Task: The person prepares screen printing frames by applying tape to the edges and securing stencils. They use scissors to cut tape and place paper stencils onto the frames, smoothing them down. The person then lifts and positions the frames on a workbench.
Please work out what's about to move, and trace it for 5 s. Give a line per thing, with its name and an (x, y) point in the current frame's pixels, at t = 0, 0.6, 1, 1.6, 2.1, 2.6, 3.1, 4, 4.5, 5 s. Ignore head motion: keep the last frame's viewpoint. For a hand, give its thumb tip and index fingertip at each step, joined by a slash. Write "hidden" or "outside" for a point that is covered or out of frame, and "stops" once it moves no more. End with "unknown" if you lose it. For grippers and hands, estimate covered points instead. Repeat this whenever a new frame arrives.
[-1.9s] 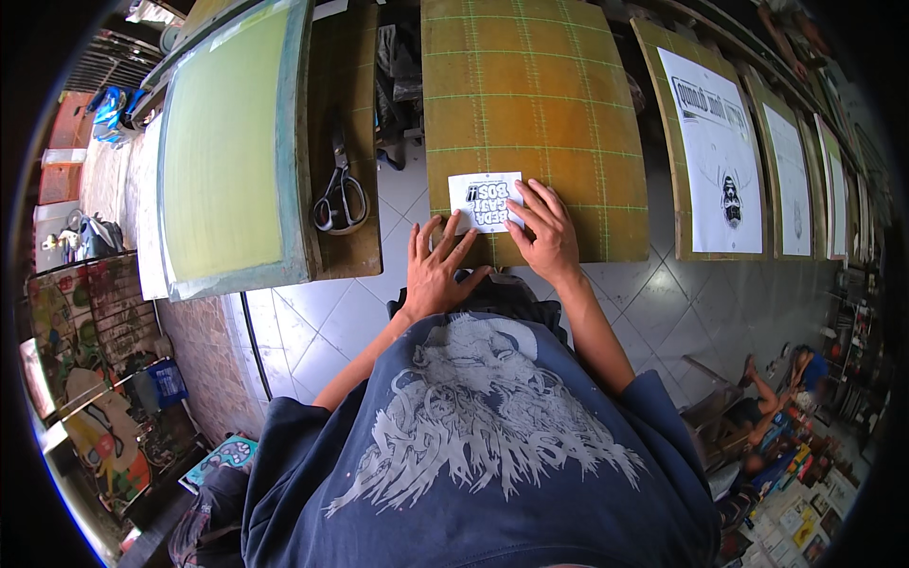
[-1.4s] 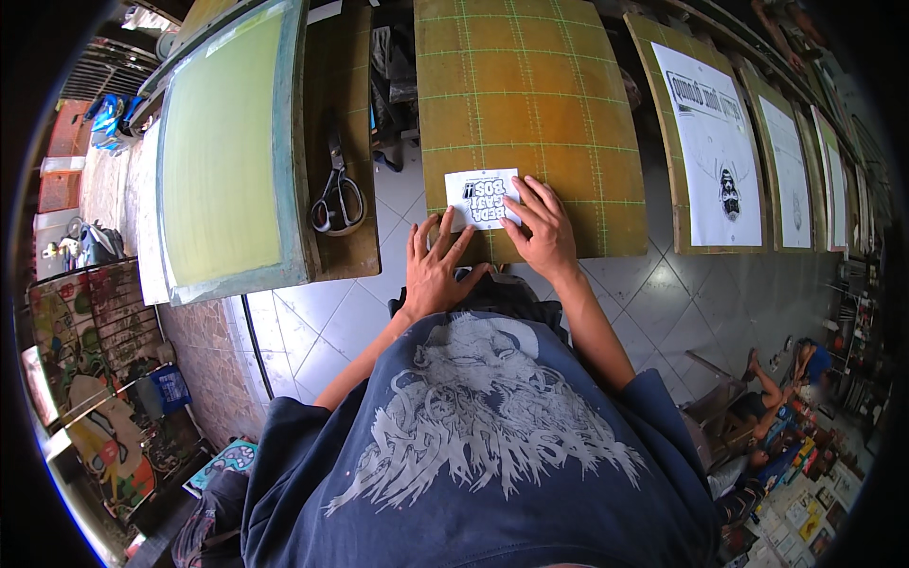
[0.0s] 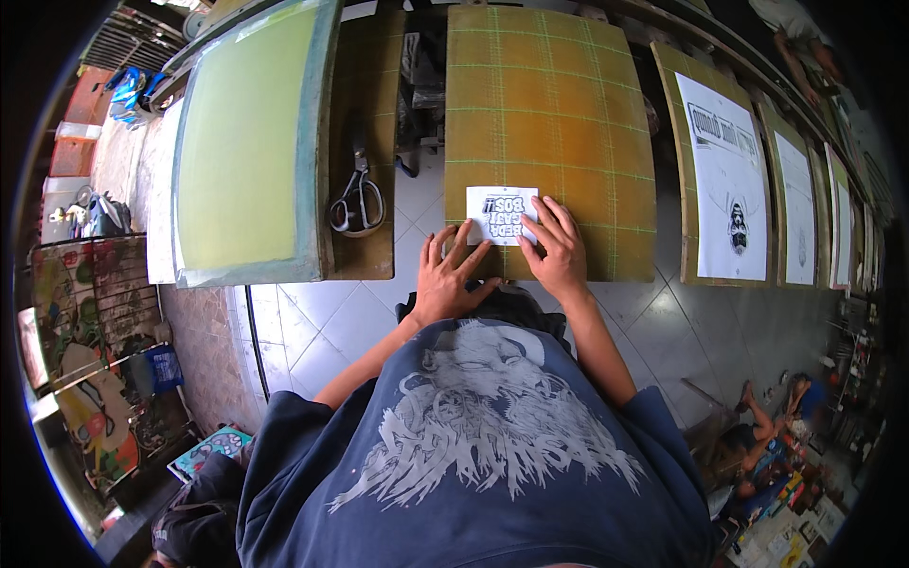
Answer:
black-handled metal scissors: (359, 182) (359, 182) (364, 176) (382, 124) (368, 134) stops
roll of clear yellowish tape: hidden (357, 216) (361, 217) (356, 218) (342, 214) (380, 198) (436, 197) (502, 210) (499, 206) (486, 224)
left hand: (494, 281)/(489, 244) (377, 244)/(361, 232) (378, 241)/(360, 231) (378, 243)/(351, 220) (368, 244)/(357, 230) (409, 235)/(394, 223) (444, 243)/(432, 225) (493, 250)/(488, 237) (489, 247)/(485, 235) (480, 262)/(473, 252)
right hand: (522, 238)/(526, 219) (453, 203)/(465, 191) (378, 188)/(384, 188) (392, 129)/(386, 120) (376, 154)/(382, 133) (397, 232)/(416, 194) (438, 238)/(465, 204) (498, 243)/(526, 230) (489, 239)/(522, 219) (483, 254)/(510, 237)

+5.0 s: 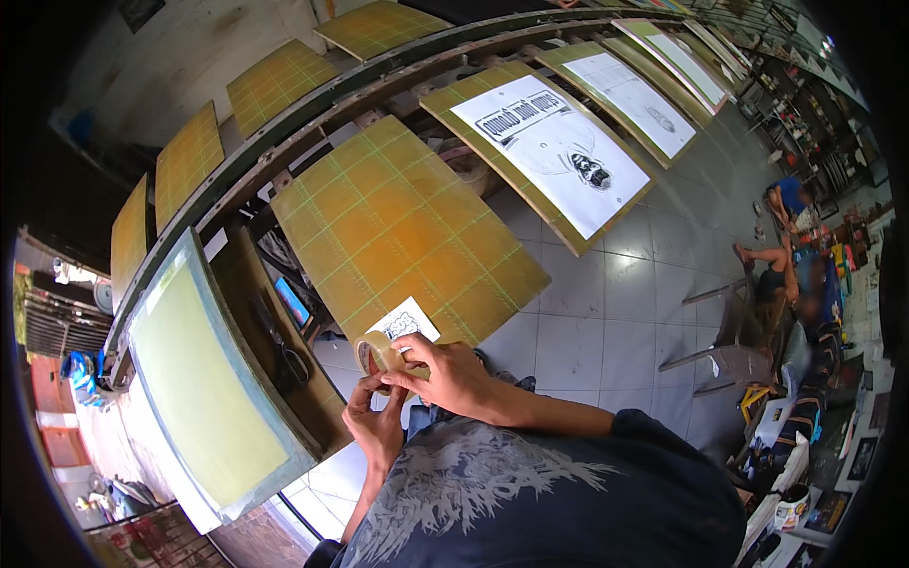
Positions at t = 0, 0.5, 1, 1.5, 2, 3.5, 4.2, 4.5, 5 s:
roll of clear yellowish tape: (378, 358) (381, 373) (378, 374) (386, 372) (394, 375) (385, 369) (396, 365) (387, 351) (382, 345)
left hand: (401, 383)/(392, 379) (404, 395)/(394, 392) (403, 397)/(394, 392) (411, 395)/(402, 389) (421, 400)/(405, 396) (413, 395)/(398, 391) (422, 391)/(406, 386) (415, 377)/(401, 373) (417, 377)/(399, 367)
right hand: (388, 379)/(400, 354) (391, 394)/(403, 373) (389, 392)/(396, 365) (398, 386)/(406, 361) (422, 377)/(423, 368) (409, 375)/(411, 362) (423, 369)/(426, 360) (413, 368)/(413, 336) (410, 371)/(413, 344)

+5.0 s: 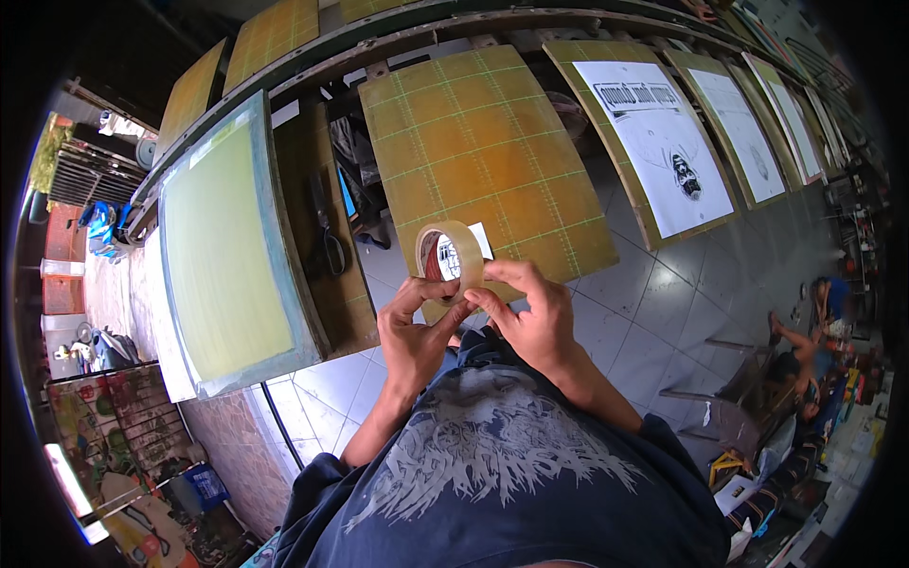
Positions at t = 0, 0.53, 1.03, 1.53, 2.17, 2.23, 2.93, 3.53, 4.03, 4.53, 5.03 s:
roll of clear yellowish tape: (449, 258) (445, 257) (452, 262) (451, 264) (442, 277) (443, 277) (442, 264) (436, 264) (440, 262) stops
left hand: (471, 304)/(457, 287) (465, 305)/(451, 288) (469, 308)/(455, 294) (468, 304)/(454, 290) (458, 317)/(445, 306) (458, 318)/(445, 306) (461, 304)/(446, 291) (461, 309)/(447, 289) (466, 307)/(452, 291) (474, 307)/(459, 289) (471, 301)/(453, 284)
right hand: (470, 295)/(484, 268) (468, 290)/(485, 265) (483, 277)/(492, 267) (478, 275)/(490, 262) (478, 292)/(485, 280) (477, 293)/(485, 281) (485, 282)/(493, 270) (483, 281)/(486, 269) (491, 279)/(491, 267) (492, 273)/(497, 269) (481, 275)/(492, 240)

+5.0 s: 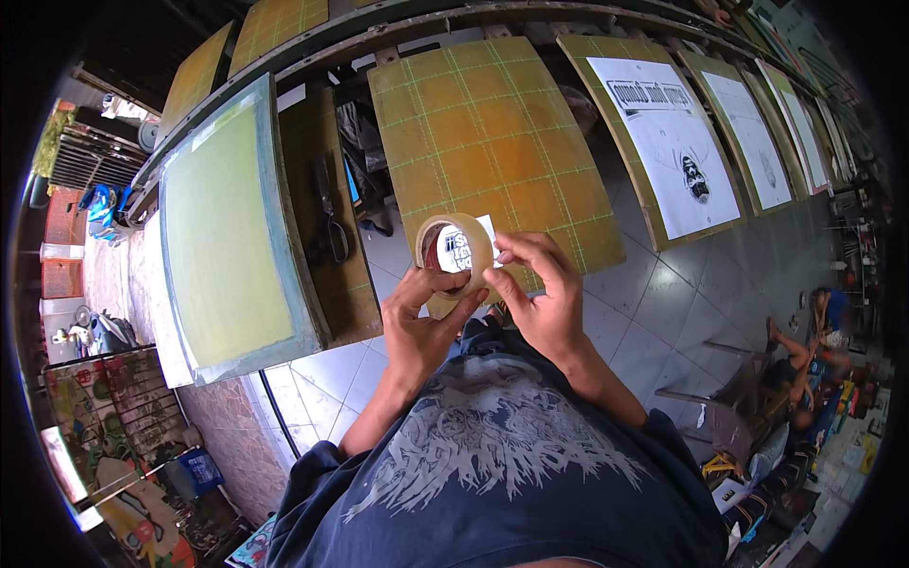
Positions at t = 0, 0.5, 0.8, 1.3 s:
roll of clear yellowish tape: (454, 253) (458, 268) (467, 289) (457, 310)
left hand: (479, 295)/(461, 278) (481, 289)/(441, 242) (483, 292)/(468, 245) (462, 301)/(466, 284)
right hand: (491, 269)/(504, 234) (479, 269)/(489, 261) (481, 269)/(491, 263) (464, 279)/(474, 267)

